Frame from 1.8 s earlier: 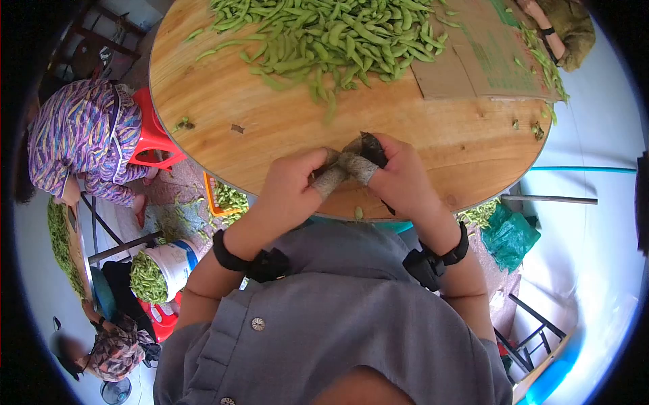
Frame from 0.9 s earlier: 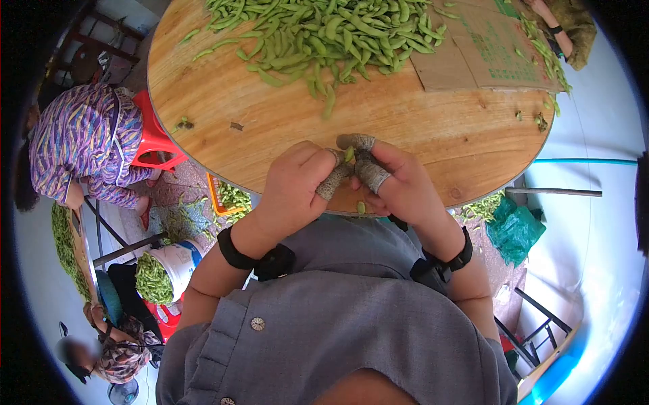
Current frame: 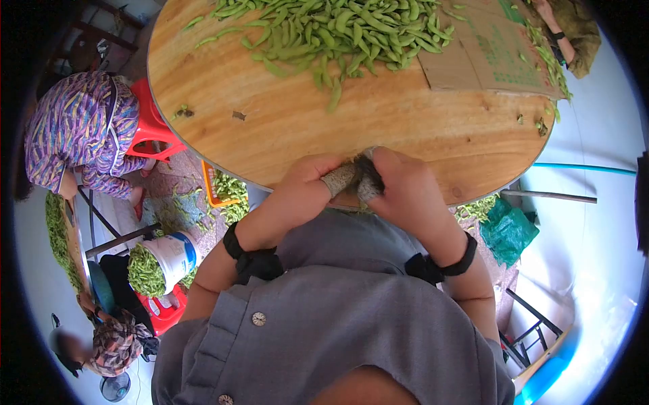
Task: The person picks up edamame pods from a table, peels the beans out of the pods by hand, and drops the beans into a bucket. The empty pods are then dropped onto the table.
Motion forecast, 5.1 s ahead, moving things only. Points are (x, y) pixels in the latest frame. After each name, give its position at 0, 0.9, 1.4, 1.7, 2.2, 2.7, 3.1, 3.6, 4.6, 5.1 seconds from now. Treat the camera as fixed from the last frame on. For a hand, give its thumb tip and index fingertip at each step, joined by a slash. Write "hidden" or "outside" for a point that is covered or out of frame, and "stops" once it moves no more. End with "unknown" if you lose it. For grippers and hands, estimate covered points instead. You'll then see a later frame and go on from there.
small black knife: (371, 176) (373, 131) (382, 161) (386, 183) (387, 184) (389, 194) (393, 195) (398, 186) (394, 182) (401, 174)
green edamame pod: (335, 95) (336, 118) (357, 145) (359, 165) (359, 164) (364, 167) (367, 170) (363, 171) (351, 173) (356, 164)
left hand: (352, 178)/(359, 184) (330, 139)/(330, 120) (354, 164)/(351, 159) (352, 182)/(350, 175) (355, 188)/(344, 169) (358, 180)/(356, 165) (353, 179)/(360, 187) (353, 185)/(360, 195) (346, 186)/(348, 177) (356, 164)/(366, 170)
right hand: (360, 188)/(369, 172) (362, 139)/(366, 127) (384, 173)/(362, 152) (375, 180)/(355, 164) (380, 187)/(359, 163) (379, 179)/(361, 163) (377, 183)/(362, 174) (376, 184)/(365, 167) (369, 172)/(363, 164) (380, 163)/(374, 168)

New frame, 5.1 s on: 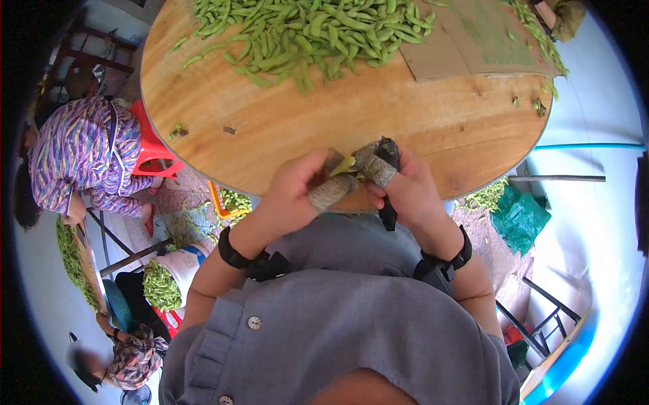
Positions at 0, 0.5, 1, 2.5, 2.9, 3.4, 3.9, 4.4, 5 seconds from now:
small black knife: (387, 172) (376, 172) (364, 169) (391, 139) (397, 159) (400, 171) (397, 194) (390, 187) (386, 197)
green edamame pod: (343, 166) (295, 188) (257, 207) hidden hidden hidden hidden hidden hidden
green edamame pod: hidden hidden hidden (332, 120) (370, 142) (374, 148) (355, 167) (360, 172) (361, 174)
left hand: (339, 167)/(352, 171) (345, 185)/(341, 179) (245, 205)/(253, 193) (320, 143)/(329, 138) (353, 164)/(368, 157) (351, 175)/(360, 164) (342, 186)/(358, 179) (342, 197)/(355, 184) (338, 188)/(342, 172)
right hand: (364, 163)/(359, 168) (363, 173)/(364, 158) (357, 178)/(358, 168) (384, 152)/(377, 133) (390, 167)/(374, 155) (395, 178)/(379, 167) (396, 198)/(375, 175) (383, 196)/(365, 171) (377, 188)/(357, 172)

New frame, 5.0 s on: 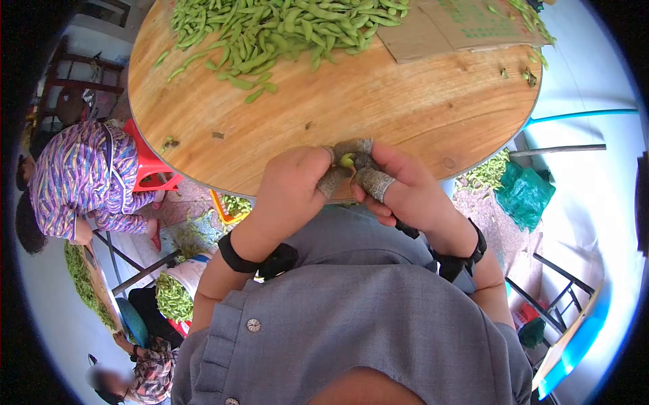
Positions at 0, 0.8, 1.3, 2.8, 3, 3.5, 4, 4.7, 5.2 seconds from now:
small black knife: (375, 180) (374, 158) (372, 162) (512, 218) (438, 194) hidden hidden hidden (428, 229)
green edamame pod: (348, 161) (345, 159) (333, 151) (313, 127) (323, 124) (261, 140) (139, 183) (240, 141) (182, 191)
left hand: (328, 177)/(329, 161) (339, 179)/(339, 179) (325, 171)/(333, 168) (301, 136)/(305, 118) (306, 134)/(313, 117) (267, 151)/(265, 138) (147, 184)/(140, 177) (240, 154)/(237, 134) (185, 199)/(180, 189)
right hand: (364, 172)/(342, 158) (370, 166)/(365, 144) (353, 175)/(360, 165) (511, 219)/(517, 216) (439, 196)/(441, 189) unknown

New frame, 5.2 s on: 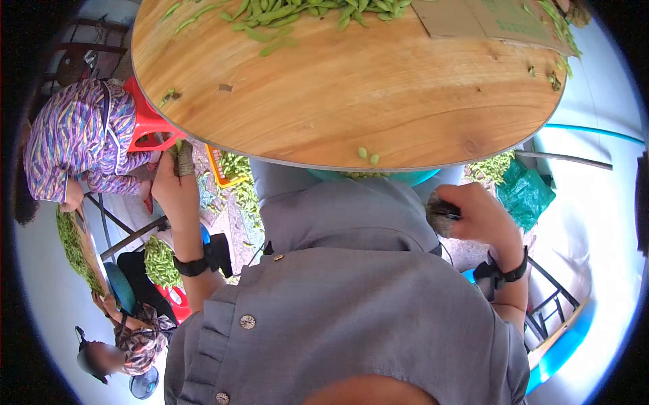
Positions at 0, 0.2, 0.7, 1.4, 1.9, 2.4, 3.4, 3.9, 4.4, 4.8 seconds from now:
small black knife: (445, 211) (442, 143) (391, 123) (395, 146) (386, 132) (387, 146) (385, 161) (393, 98) (434, 107) (383, 132)
green edamame pod: (180, 146) (235, 116) (355, 99) (353, 105) (349, 100) (359, 168) (338, 156) hidden hidden hidden
green edamame pod: hidden (419, 136) (383, 85) (383, 85) (383, 85) (383, 85) (383, 85) (381, 86) (406, 92) (347, 142)
left hand: (182, 154)/(178, 143) (233, 134)/(241, 122) (342, 118)/(356, 126) (335, 119)/(352, 124) (346, 124)/(341, 114) (348, 176)/(336, 186) (332, 185)/(326, 175) (212, 166)/(198, 168) (298, 128)/(304, 110) (321, 154)/(322, 132)
right hand: (443, 220)/(439, 202) (432, 161)/(432, 142) (394, 146)/(380, 121) (386, 134)/(357, 112) (377, 143)/(358, 121) (363, 172)/(368, 152) (370, 183)/(372, 172) (388, 115)/(392, 101) (420, 113)/(431, 103) (368, 153)/(369, 136)

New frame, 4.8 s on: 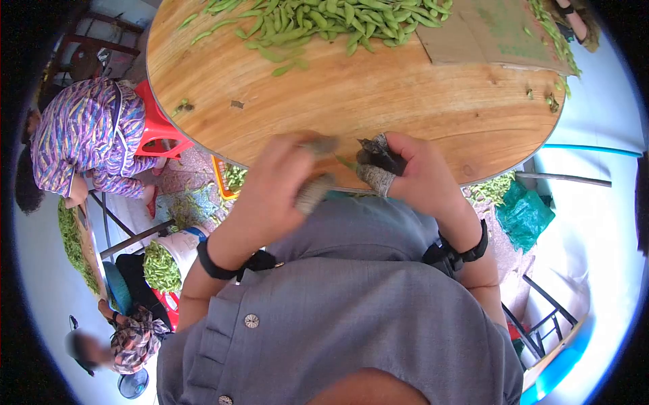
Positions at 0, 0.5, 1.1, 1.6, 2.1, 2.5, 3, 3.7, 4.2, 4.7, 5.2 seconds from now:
small black knife: (383, 157) (402, 157) (390, 170) (394, 146) (409, 148) (408, 149) (407, 152) (343, 199) (402, 107) (418, 101) (418, 101)
green edamame pod: (349, 165) (368, 142) (372, 143) (369, 145) (372, 138) hidden hidden hidden hidden hidden hidden
left hand: (325, 177)/(326, 156) (357, 155)/(361, 146) (356, 152)/(359, 151) (346, 139)/(359, 152) (366, 159)/(366, 160) (364, 164)/(361, 159) (362, 155)/(367, 150) (212, 199)/(206, 199) (330, 214)/(338, 173) (568, 390)/(569, 379) outside
right hand: (368, 176)/(370, 160) (398, 167)/(390, 147) (384, 164)/(363, 142) (379, 151)/(369, 142) (384, 143)/(380, 138) (382, 147)/(380, 142) (377, 168)/(377, 149) (360, 202)/(340, 187) (397, 108)/(405, 81) (333, 124)/(337, 119) (342, 122)/(344, 120)

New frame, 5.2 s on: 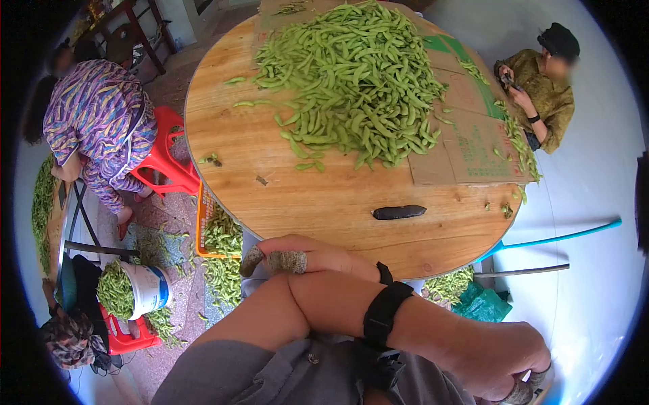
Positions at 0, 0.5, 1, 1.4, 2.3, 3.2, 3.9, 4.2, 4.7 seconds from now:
small black knife: (399, 213) (399, 213) (399, 213) (399, 213) (399, 213) (399, 213) (396, 212) (393, 221) (406, 191)
bunch of green edamame pods: hidden hidden hidden (366, 123) (358, 142) (350, 166) stops
left hand: (515, 393)/(524, 392) (519, 396)/(524, 391) (516, 378)/(524, 368) (358, 87)/(354, 87) (337, 105)/(331, 102) (213, 152)/(212, 143) (259, 160)/(267, 146) (322, 289)/(337, 281) (310, 191)/(304, 164)
right hand: (349, 221)/(348, 220) (364, 226)/(362, 226) (361, 228)/(357, 229) (425, 181)/(412, 186) (371, 129)/(381, 112) (435, 200)/(437, 185) (415, 222)/(415, 201) (407, 233)/(407, 213) (405, 203)/(411, 194)

